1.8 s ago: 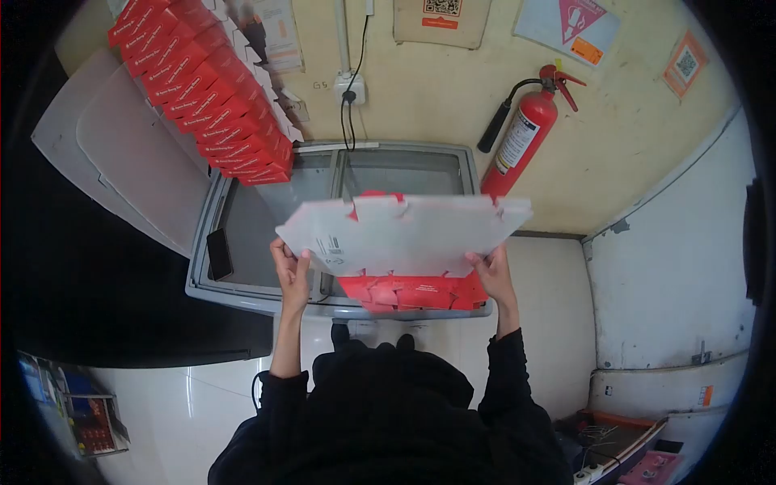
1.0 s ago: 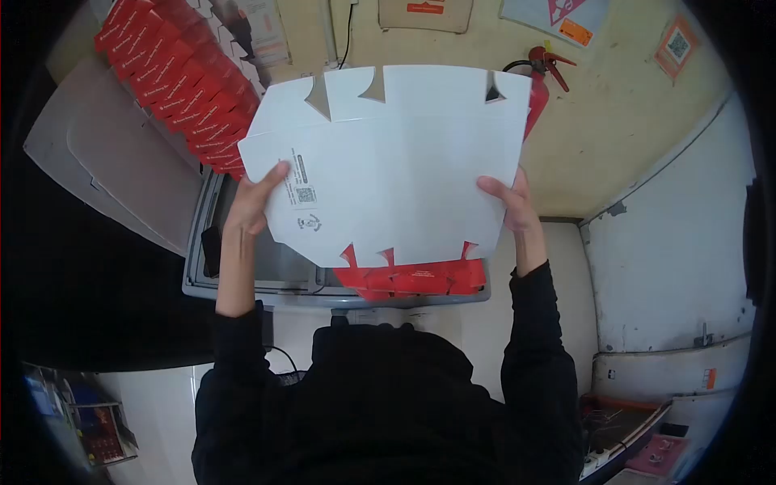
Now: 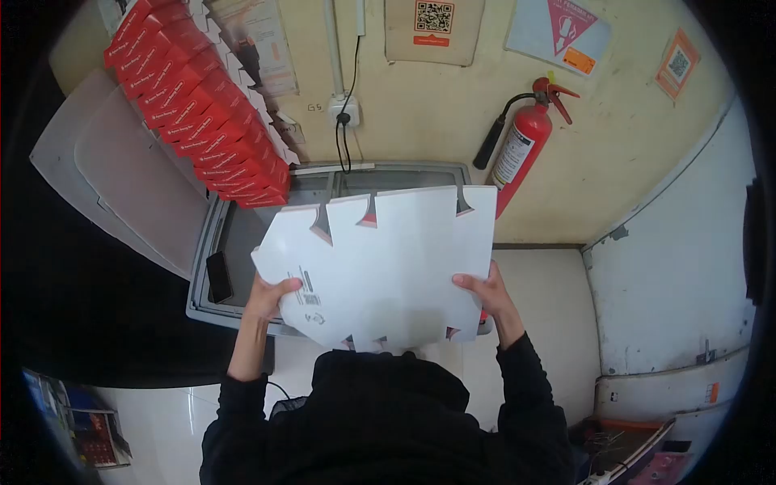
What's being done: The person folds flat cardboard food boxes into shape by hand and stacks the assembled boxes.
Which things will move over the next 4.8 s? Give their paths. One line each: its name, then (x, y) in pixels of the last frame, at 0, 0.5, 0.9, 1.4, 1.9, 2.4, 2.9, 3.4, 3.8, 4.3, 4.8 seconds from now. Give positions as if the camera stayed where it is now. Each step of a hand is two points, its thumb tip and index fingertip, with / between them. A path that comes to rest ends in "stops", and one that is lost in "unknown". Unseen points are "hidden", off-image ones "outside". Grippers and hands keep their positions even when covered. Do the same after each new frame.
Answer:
bundle of flat white-faced box blanks: (386, 267) (406, 304) (378, 236) (382, 256) (396, 280) (389, 284) (388, 284) (385, 285) (387, 286) (389, 289) (391, 283)
left hand: (300, 285)/(294, 250) (350, 335)/(351, 308) (324, 273)/(316, 267) (314, 256)/(315, 254) (369, 233)/(374, 218) (385, 250)/(385, 242) (383, 254)/(386, 250) (403, 263)/(403, 247) (417, 267)/(408, 245) (413, 254)/(404, 249) (404, 249)/(399, 239)
right hand: (457, 275)/(456, 259) (458, 248)/(456, 237) (435, 278)/(438, 265) (438, 276)/(442, 259) (436, 280)/(437, 261) (418, 247)/(411, 212) (419, 250)/(410, 221) (416, 252)/(416, 244) (437, 262)/(429, 233) (438, 260)/(442, 249) (461, 267)/(483, 254)

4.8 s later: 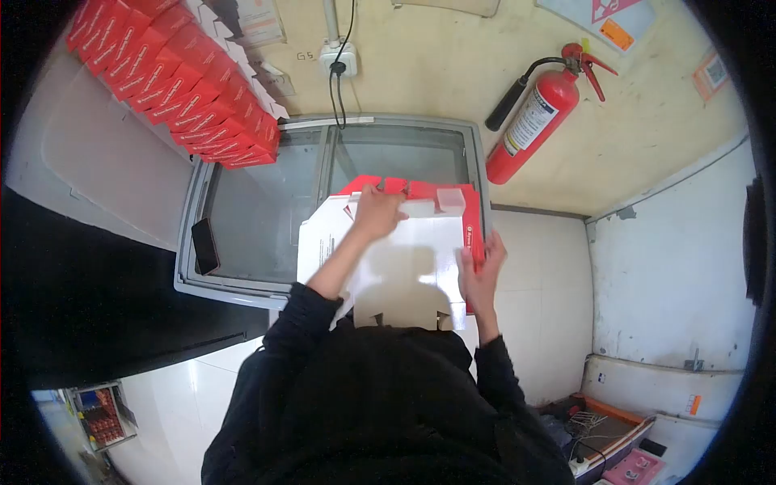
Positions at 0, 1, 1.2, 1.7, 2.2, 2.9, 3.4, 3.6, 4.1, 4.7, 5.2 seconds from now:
bundle of flat white-faced box blanks: (388, 258) (387, 266) (384, 254) (375, 242) (377, 240) (381, 256) (387, 262) (384, 250) (366, 223) (389, 273) (379, 340)
left hand: (404, 220)/(398, 208) (402, 306)/(406, 294) (406, 291)/(403, 279) (402, 292)/(391, 267) (366, 299)/(374, 287) (409, 293)/(411, 283) (402, 303)/(410, 293) (403, 306)/(410, 292) (405, 278)/(404, 268) (416, 304)/(414, 296) (416, 290)/(412, 285)
right hand: (468, 248)/(492, 233) (421, 309)/(423, 290) (424, 294)/(421, 275) (419, 287)/(414, 270) (422, 287)/(417, 280) (421, 294)/(431, 253) (448, 301)/(442, 290) (447, 294)/(446, 276) (450, 267)/(430, 224) (456, 300)/(461, 289) (451, 286)/(454, 280)

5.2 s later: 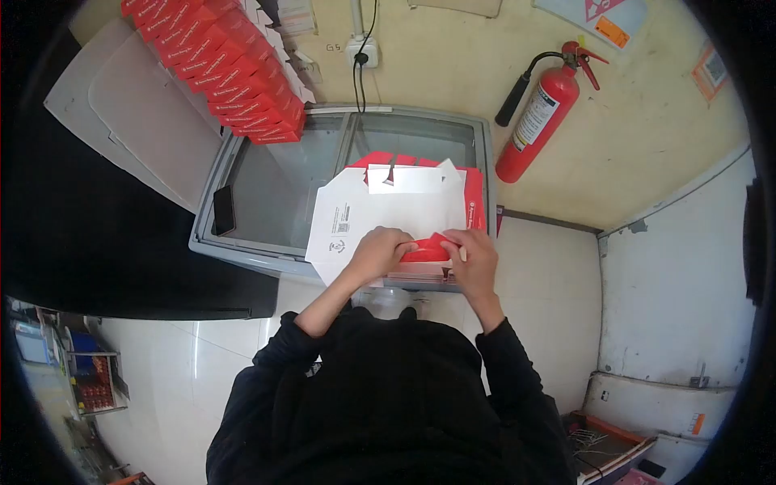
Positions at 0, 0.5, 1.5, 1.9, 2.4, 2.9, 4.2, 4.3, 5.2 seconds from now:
red and white cardboard food box: (398, 218) (384, 210) (374, 184) (332, 184) (361, 192) (366, 222) outside outside (119, 65)
left hand: (414, 245)/(411, 242) (357, 267)/(357, 246) (370, 257)/(367, 225) (346, 216)/(347, 175) (341, 220)/(348, 226) (350, 212)/(344, 209) (194, 483)/outside (173, 478)/outside (130, 112)/(122, 82)
right hand: (447, 242)/(450, 235) (421, 230)/(423, 222) (406, 211)/(408, 201) (358, 228)/(376, 189) (403, 200)/(397, 182) (372, 228)/(382, 207) outside outside (100, 116)/(113, 78)

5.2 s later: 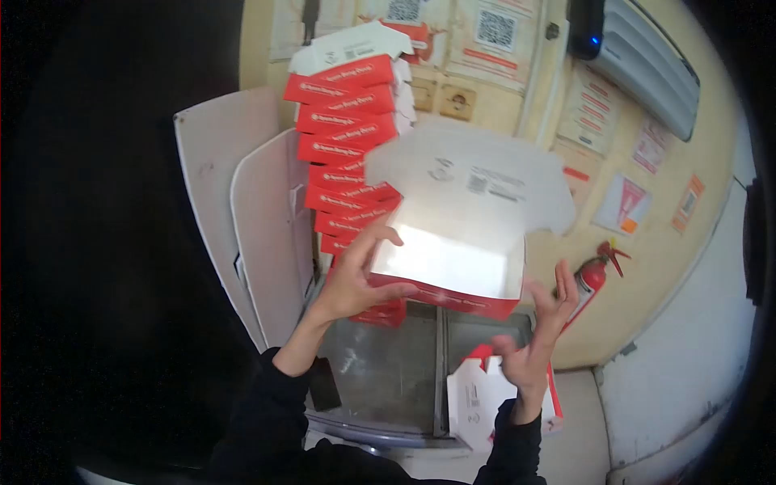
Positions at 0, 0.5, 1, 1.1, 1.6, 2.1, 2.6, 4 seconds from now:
bundle of flat white-faced box blanks: (491, 400) (491, 400) (491, 400) (491, 400) (506, 393) (502, 393) (497, 413) (497, 413)
red and white cardboard food box: (455, 236) outside (346, 50) (372, 50) hidden hidden hidden hidden
left hand: (414, 293)/(400, 242) (334, 338)/(295, 284) (367, 381)/(353, 353) (410, 378)/(405, 358) (519, 444)/(514, 427) (526, 424)/(518, 418) (539, 396)/(534, 398) (521, 402)/(519, 401)
right hand: (506, 316)/(527, 283) (363, 31)/(356, 19) (358, 47)/(364, 29) (415, 84)/(408, 53) (557, 394)/(555, 390) (562, 419)/(560, 411) (575, 396)/(576, 388) (546, 404)/(546, 401)

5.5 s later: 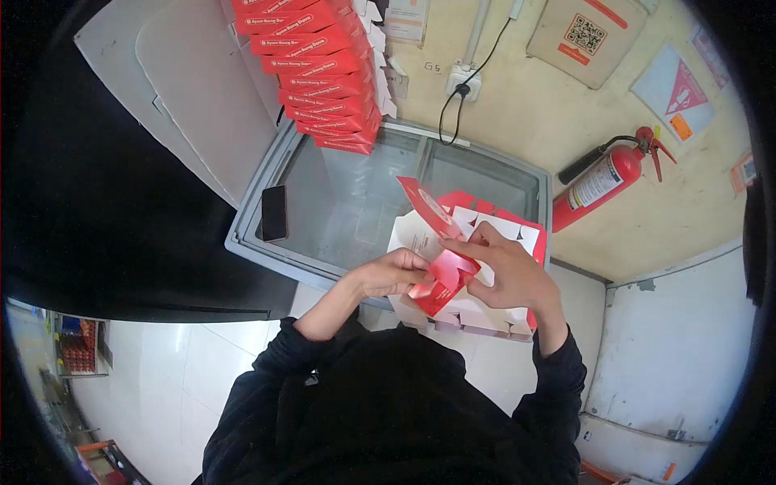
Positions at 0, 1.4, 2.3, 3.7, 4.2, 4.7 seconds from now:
red and white cardboard food box: (443, 255) (402, 203) (383, 203) (343, 127) hidden hidden
left hand: (431, 277)/(441, 279) (289, 208)/(258, 198) (360, 239)/(370, 211) (286, 133)/(308, 123) (327, 213)/(340, 208) (363, 240)/(375, 227)
right hand: (463, 276)/(449, 242) (433, 211)/(436, 209) (400, 211)/(404, 210) (403, 186)/(380, 165) unknown

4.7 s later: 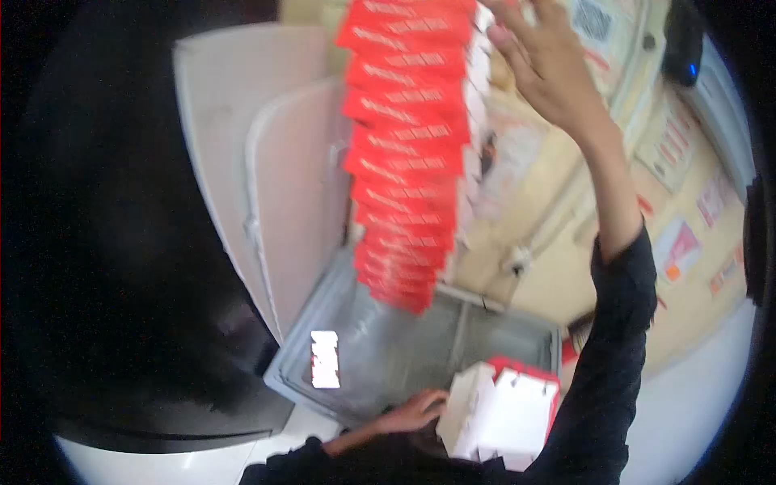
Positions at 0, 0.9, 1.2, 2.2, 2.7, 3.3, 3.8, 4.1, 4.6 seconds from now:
red and white cardboard food box: hidden (508, 412) (510, 411) (512, 410) (495, 387) (501, 362) (493, 386) (492, 390) (483, 401)
left hand: (446, 410)/(449, 396) (524, 439)/(514, 440) (524, 434)/(518, 433) (497, 412)/(491, 408) (503, 411)/(500, 406) (480, 418)/(486, 389) (462, 430)/(462, 426) (459, 440)/(457, 434) (436, 431)/(434, 431)
right hand: (500, 29)/outside (551, 456)/(554, 445) (544, 438)/(549, 433) (538, 420)/(538, 415) (516, 416)/(518, 412) (523, 397)/(520, 386) (510, 415)/(521, 397) (501, 425)/(501, 414) (509, 424)/(506, 419)

